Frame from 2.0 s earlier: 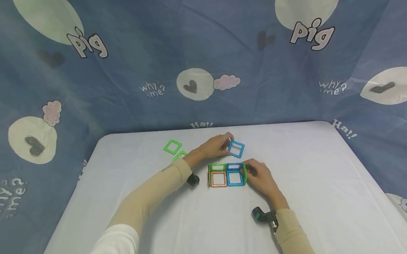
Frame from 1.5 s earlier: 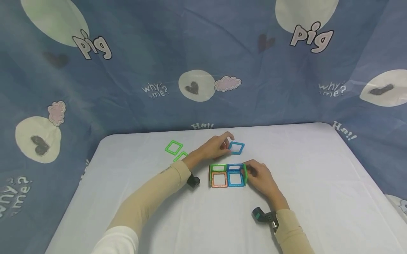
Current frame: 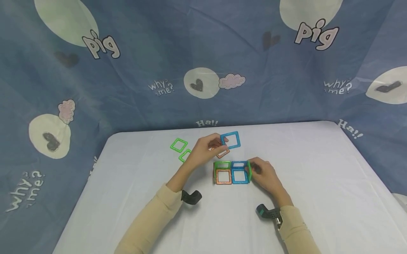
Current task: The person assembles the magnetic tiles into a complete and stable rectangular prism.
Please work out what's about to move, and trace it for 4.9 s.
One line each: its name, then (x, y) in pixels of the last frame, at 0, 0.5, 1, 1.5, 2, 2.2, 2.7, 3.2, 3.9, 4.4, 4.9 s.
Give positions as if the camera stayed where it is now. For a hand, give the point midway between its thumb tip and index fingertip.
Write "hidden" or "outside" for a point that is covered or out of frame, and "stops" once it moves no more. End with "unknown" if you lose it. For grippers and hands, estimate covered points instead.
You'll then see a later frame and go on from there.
blue square magnetic tile: (231, 140) (234, 146) (236, 153) (237, 166) (239, 178) (241, 187) (243, 198) (244, 197) (243, 194) (242, 190) (242, 188)
left hand: (221, 146) (224, 151) (225, 158) (227, 171) (226, 183) (228, 191) (231, 201) (232, 199) (231, 195) (231, 192) (231, 190)

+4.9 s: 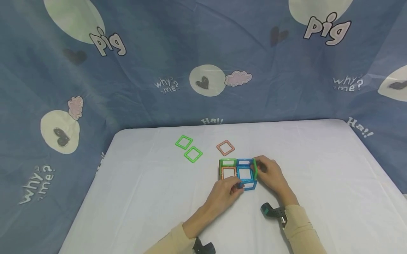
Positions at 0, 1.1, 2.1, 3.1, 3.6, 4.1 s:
left hand: (237, 187) (236, 181) (236, 180) (237, 176) stops

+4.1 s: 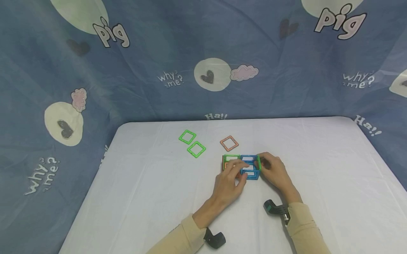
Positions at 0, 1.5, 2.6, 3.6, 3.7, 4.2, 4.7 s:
orange and blue square magnetic tile: (229, 143) (229, 143) (229, 143) (228, 143) (227, 143) (224, 141) (217, 137)
left hand: (241, 169) (214, 140) (220, 145) (221, 147) (221, 147) (220, 144) (212, 135)

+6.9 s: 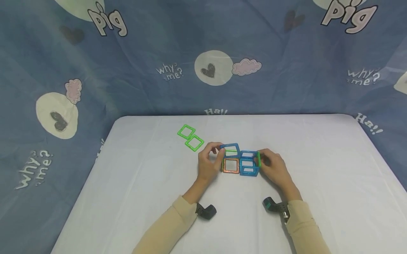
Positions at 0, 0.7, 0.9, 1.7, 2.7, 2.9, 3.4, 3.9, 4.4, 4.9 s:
orange and blue square magnetic tile: (230, 150) (236, 167) (236, 165) (234, 166) (231, 169) stops
left hand: (217, 147) (224, 161) (224, 162) (222, 166) (222, 169) (222, 171) (222, 170) (222, 168) (222, 167) (222, 164)

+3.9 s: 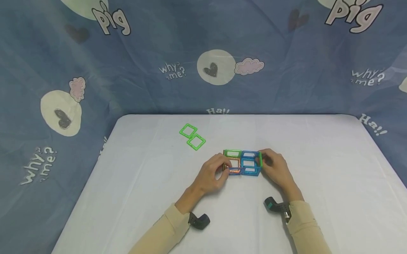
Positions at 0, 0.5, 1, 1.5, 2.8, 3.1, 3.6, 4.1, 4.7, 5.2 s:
left hand: (224, 168) (224, 166) (223, 164) (230, 168) (244, 168) (245, 170) (245, 171) (245, 169) (220, 144) (190, 136)

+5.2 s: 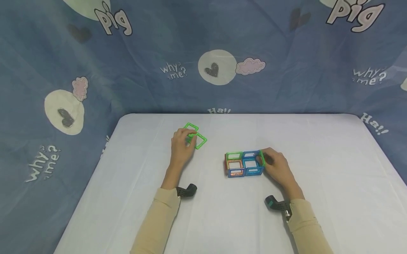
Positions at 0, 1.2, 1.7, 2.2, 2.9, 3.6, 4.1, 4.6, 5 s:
green square magnetic tile: (197, 140) (199, 140) (200, 138) (201, 138) (206, 137) (225, 144) (237, 151) (247, 156) (250, 156)
left hand: (191, 135) (197, 142) (198, 141) (198, 139) (203, 139) (220, 146) (234, 154) (242, 161) (246, 158)

